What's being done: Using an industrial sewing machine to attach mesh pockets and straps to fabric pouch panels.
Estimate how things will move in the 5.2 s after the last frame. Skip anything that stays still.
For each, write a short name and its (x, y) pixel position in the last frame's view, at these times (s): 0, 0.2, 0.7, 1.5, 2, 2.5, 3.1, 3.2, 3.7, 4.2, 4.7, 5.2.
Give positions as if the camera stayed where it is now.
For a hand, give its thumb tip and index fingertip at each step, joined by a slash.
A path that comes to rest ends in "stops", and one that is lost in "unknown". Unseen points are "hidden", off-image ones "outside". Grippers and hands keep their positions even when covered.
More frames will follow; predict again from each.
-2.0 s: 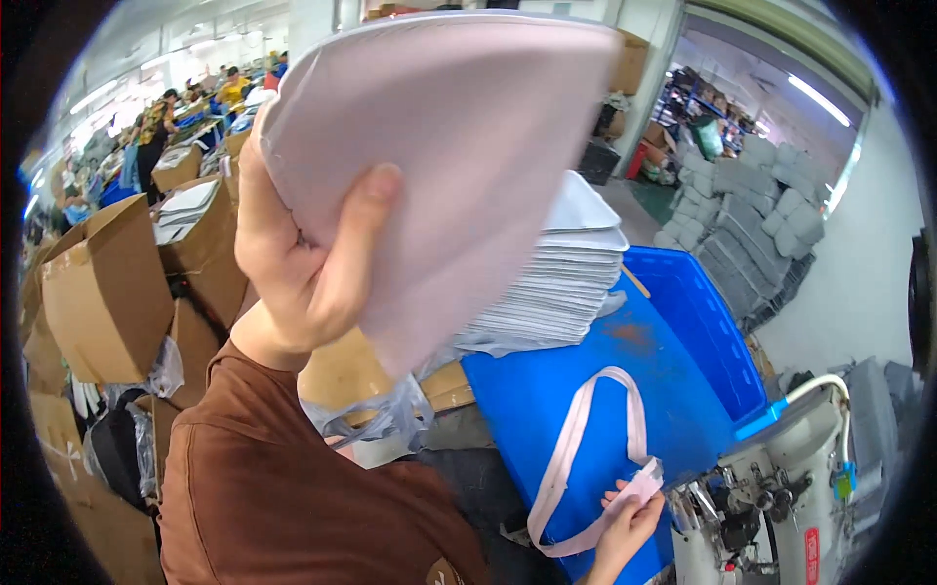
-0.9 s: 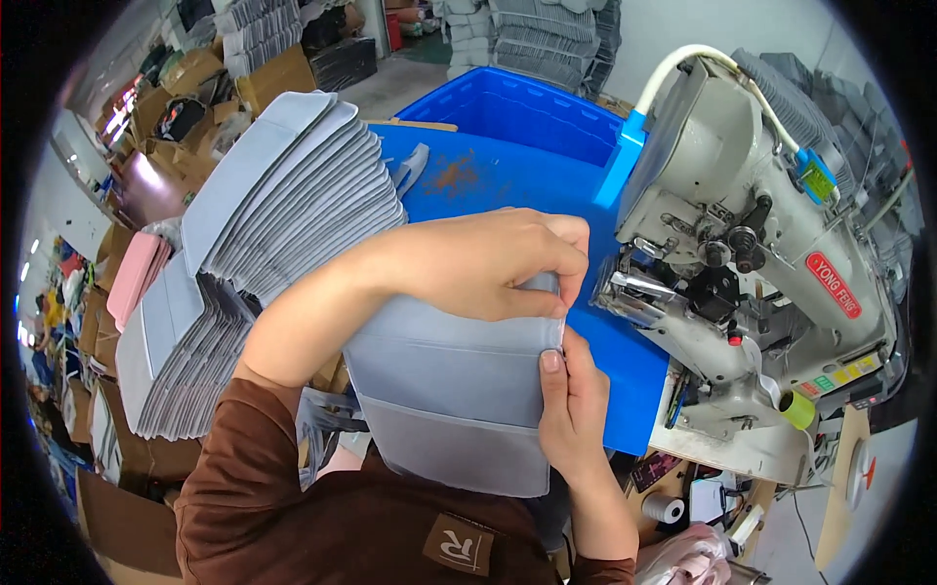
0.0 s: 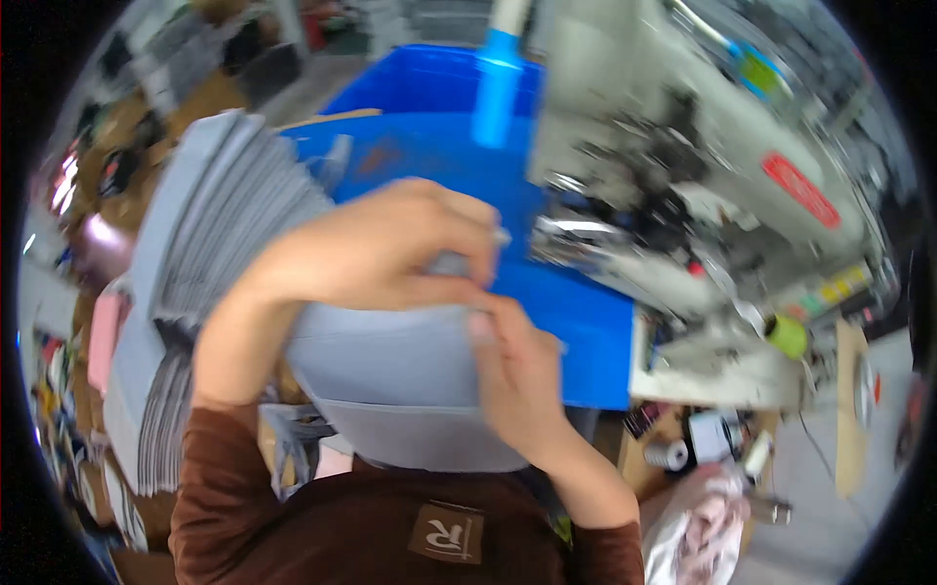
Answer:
pink-backed grey panel with mesh pocket: (398, 373) (398, 371) (424, 349) (457, 290) (478, 275) (474, 239) (449, 243) (446, 230) (444, 199) (425, 222) (445, 274) (417, 240)
pink zipper strap loop: hidden (470, 260) (510, 244) hidden hidden (510, 358) (511, 387) (511, 384) (514, 360) (523, 372) (403, 188) (532, 354)
left hand: (470, 304)/(464, 285) (433, 294)/(417, 265) (489, 227)/(478, 213) (541, 173)/(555, 160) (492, 313)/(523, 234) (475, 323)/(522, 291) (498, 346)/(539, 309) (503, 334)/(542, 298) (510, 268)/(528, 253) (522, 284)/(552, 239) (525, 396)/(543, 319) (521, 327)/(550, 285)
right hand: (470, 323)/(464, 301) (452, 334)/(449, 320) (504, 329)/(506, 326) (562, 251)/(549, 270) (541, 231)/(535, 257) (531, 241)/(517, 261) (539, 334)/(537, 299) (541, 322)/(538, 287) (547, 261)/(547, 264) (548, 250)/(554, 268) (559, 290)/(551, 280) (556, 287)/(548, 279)

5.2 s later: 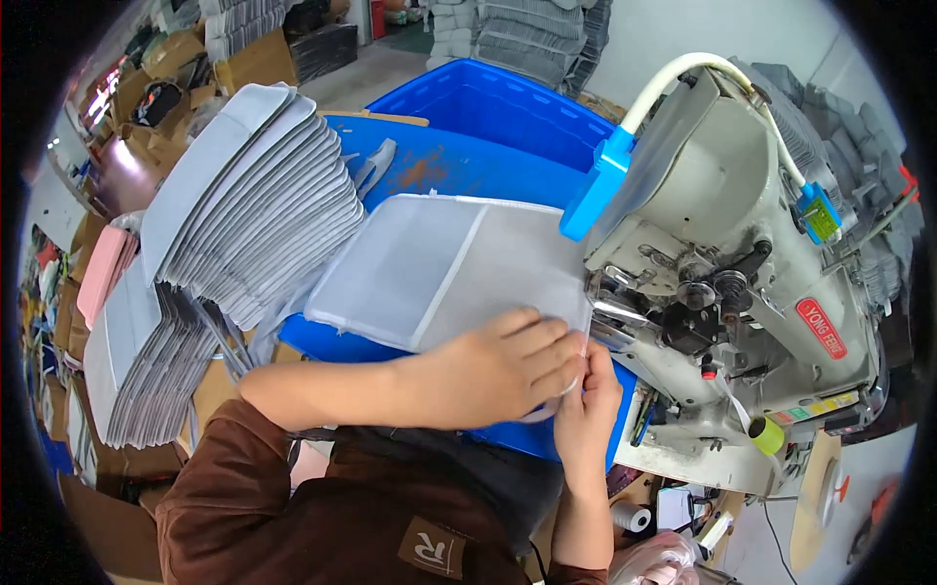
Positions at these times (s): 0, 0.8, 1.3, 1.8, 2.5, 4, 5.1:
pink-backed grey panel with mesh pocket: (457, 278) (471, 269) (492, 349) (459, 345) (482, 287) (478, 319) (472, 326)
pink zipper strap loop: (539, 412) (543, 403) (399, 366) (451, 380) (530, 399) (552, 497) hidden
left hand: (537, 387)/(573, 355) (539, 338)/(564, 303) (598, 385)/(602, 339) (490, 493)/(519, 452) (510, 362)/(554, 339) (553, 443)/(573, 380) (527, 419)/(559, 373)
right hand: (575, 355)/(569, 344) (583, 348)/(584, 327) (573, 367)/(579, 337) (571, 350)/(571, 323) (561, 384)/(566, 344) (564, 402)/(569, 377) (564, 396)/(567, 368)

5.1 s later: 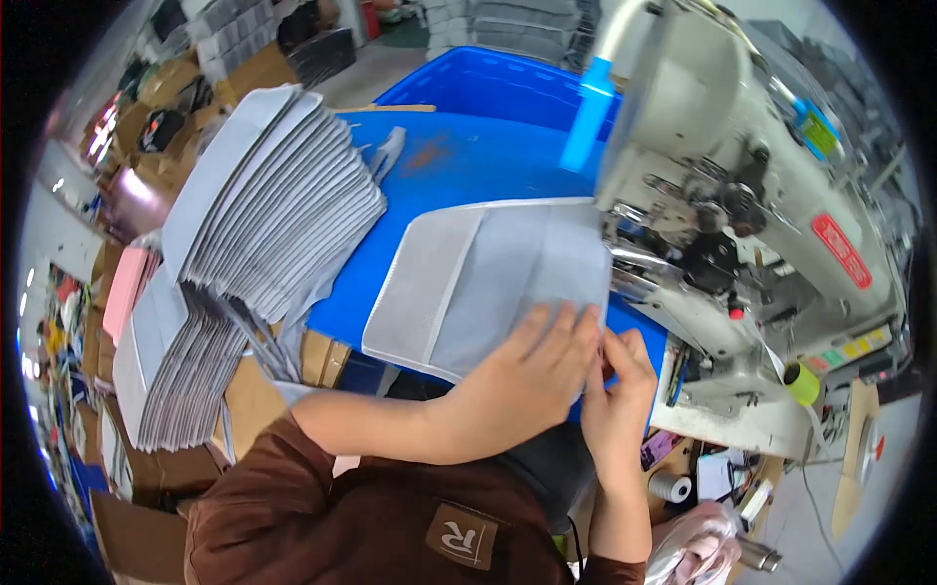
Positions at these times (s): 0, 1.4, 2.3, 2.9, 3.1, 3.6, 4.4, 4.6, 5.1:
pink-backed grey panel with mesh pocket: (490, 290) (514, 218) (520, 317) (500, 330) (515, 332) (489, 317) (474, 313) (489, 293) (507, 251)
left hand: (554, 378)/(582, 327) (527, 277)/(580, 249) (591, 433)/(597, 402) (585, 517)/(575, 484) (475, 334)/(455, 280) (419, 307)/(434, 291) (411, 312)/(428, 303) (415, 282)/(434, 274) (444, 209)/(462, 208)
right hand: (590, 354)/(591, 324) (587, 288)/(591, 293) (601, 285)/(603, 287) (599, 291)/(592, 283) (604, 284)/(590, 276) (710, 334)/(693, 333) (608, 321)/(606, 296) (611, 306)/(607, 283) (575, 357)/(583, 339)

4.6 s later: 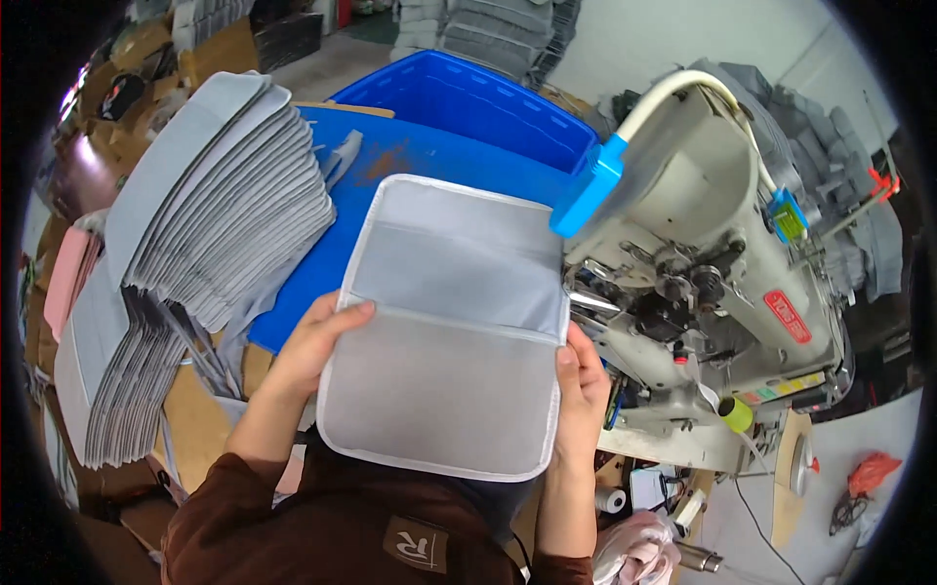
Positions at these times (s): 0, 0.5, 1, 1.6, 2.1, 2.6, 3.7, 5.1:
pink-backed grey panel with mesh pocket: (451, 329) (464, 280) (477, 288) (466, 91) (451, 94) outside (450, 316) (386, 340)
pink zipper strap loop: hidden hidden hidden outside outside hidden (460, 380) (368, 409)
left hand: (370, 307)/(387, 298) (405, 232)/(419, 228) (437, 241)/(443, 238) (418, 124)/(425, 90) (404, 93)/(411, 73) unknown
right hand: (565, 346)/(560, 320) (517, 383)/(524, 365) (507, 394)/(519, 372) (507, 376)/(507, 373) (505, 374)/(507, 371) (506, 377)/(510, 371) (688, 368)/(699, 361) (469, 413)/(476, 383)

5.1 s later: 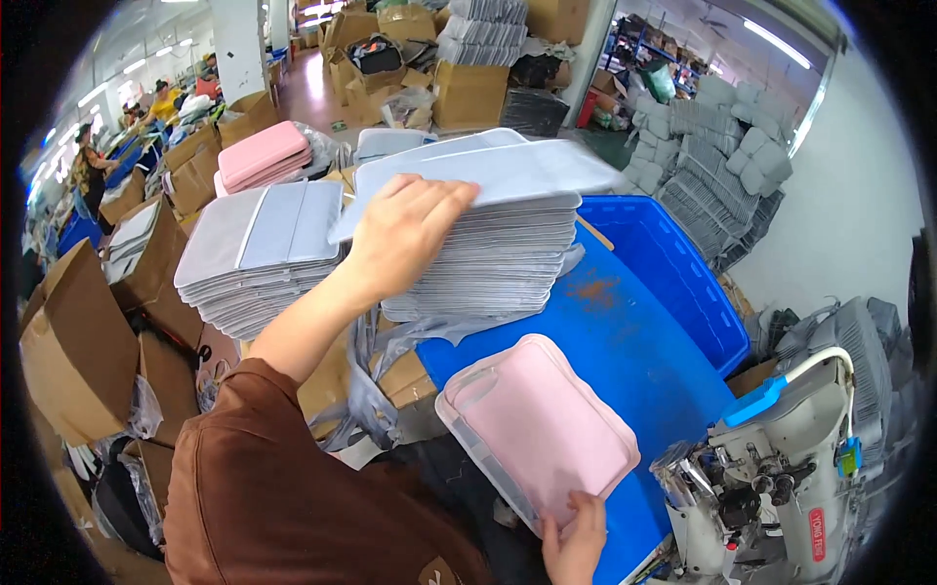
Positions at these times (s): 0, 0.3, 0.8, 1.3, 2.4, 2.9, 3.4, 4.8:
pink-backed grey panel with mesh pocket: (539, 427) (578, 478) (499, 444) (603, 427) (613, 482) (606, 451) hidden (599, 567)
pink zipper strap loop: (486, 465) (530, 523) (507, 490) (583, 501) (612, 527) (598, 502) (601, 500) (651, 498)
grey panel with mesh pocket and bound edges: (483, 178) (484, 389) (558, 420) (524, 491) (561, 517) (546, 496) (548, 494) (594, 468)
left hand: (457, 220)/(474, 196) (520, 313)/(541, 290) (479, 471)/(486, 458) (588, 438)/(596, 417) (581, 489)/(593, 462) (582, 426)/(584, 418) (587, 426)/(582, 414) (697, 427)/(721, 418)
right hand: (550, 516)/(574, 497) (566, 474)/(636, 439) (552, 481)/(566, 450) (609, 512)/(628, 503) (603, 536)/(615, 533) (603, 553)/(615, 550) (599, 555)/(610, 549) (661, 495)/(670, 475)

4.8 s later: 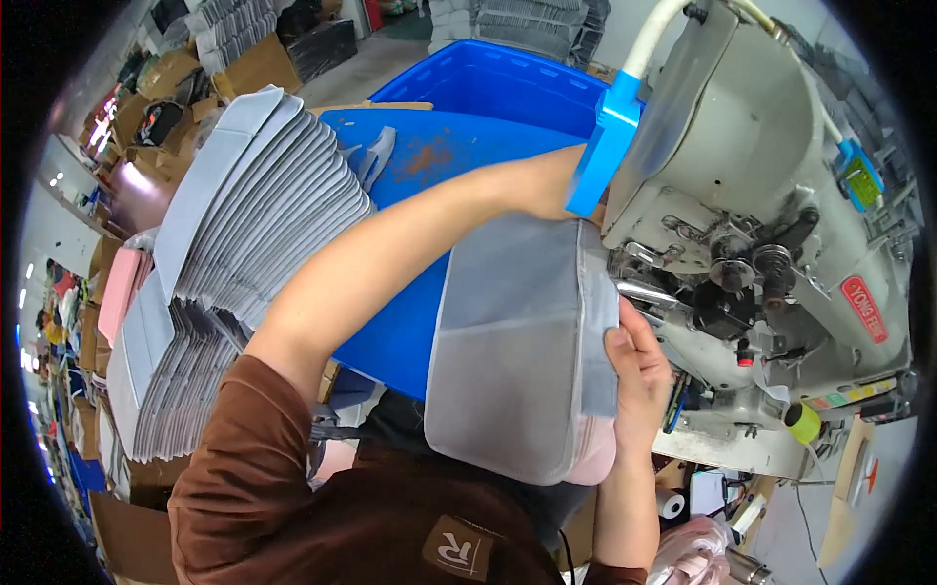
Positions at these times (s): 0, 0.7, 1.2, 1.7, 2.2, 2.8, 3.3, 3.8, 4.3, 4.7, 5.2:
pink-backed grey panel with mesh pocket: (591, 450) (566, 420) (582, 343) (557, 319) (532, 352) (499, 392) (533, 433) (570, 419) (487, 373) (420, 334) (518, 308)
pink zipper strap loop: (597, 344) (585, 328) (593, 292) (584, 294) (586, 282) (575, 293) (567, 350) (580, 368) (588, 329) (596, 287) (584, 290)
grey panel with mesh pocket and bound edges: (509, 344) (511, 297) (526, 243) (526, 228) (534, 231) (458, 277) (476, 357) (481, 286) (499, 299) (499, 250) (501, 228)
left hand: (609, 224)/(635, 198) (538, 410)/(568, 382) (567, 339)/(593, 313) (534, 301)/(539, 278) (558, 336)/(577, 320) (580, 303)/(588, 268) (573, 273)/(561, 237) (557, 408)/(579, 323) (532, 414)/(571, 389) (571, 347)/(594, 319) (513, 268)/(523, 243)
right hand: (612, 330)/(612, 298) (586, 380)/(593, 349) (603, 310)/(596, 302) (567, 316)/(576, 342) (544, 325)/(555, 337) (571, 306)/(571, 318) (584, 327)/(591, 303) (588, 338)/(595, 306) (582, 368)/(584, 340) (600, 311)/(595, 302) (552, 303)/(552, 322)

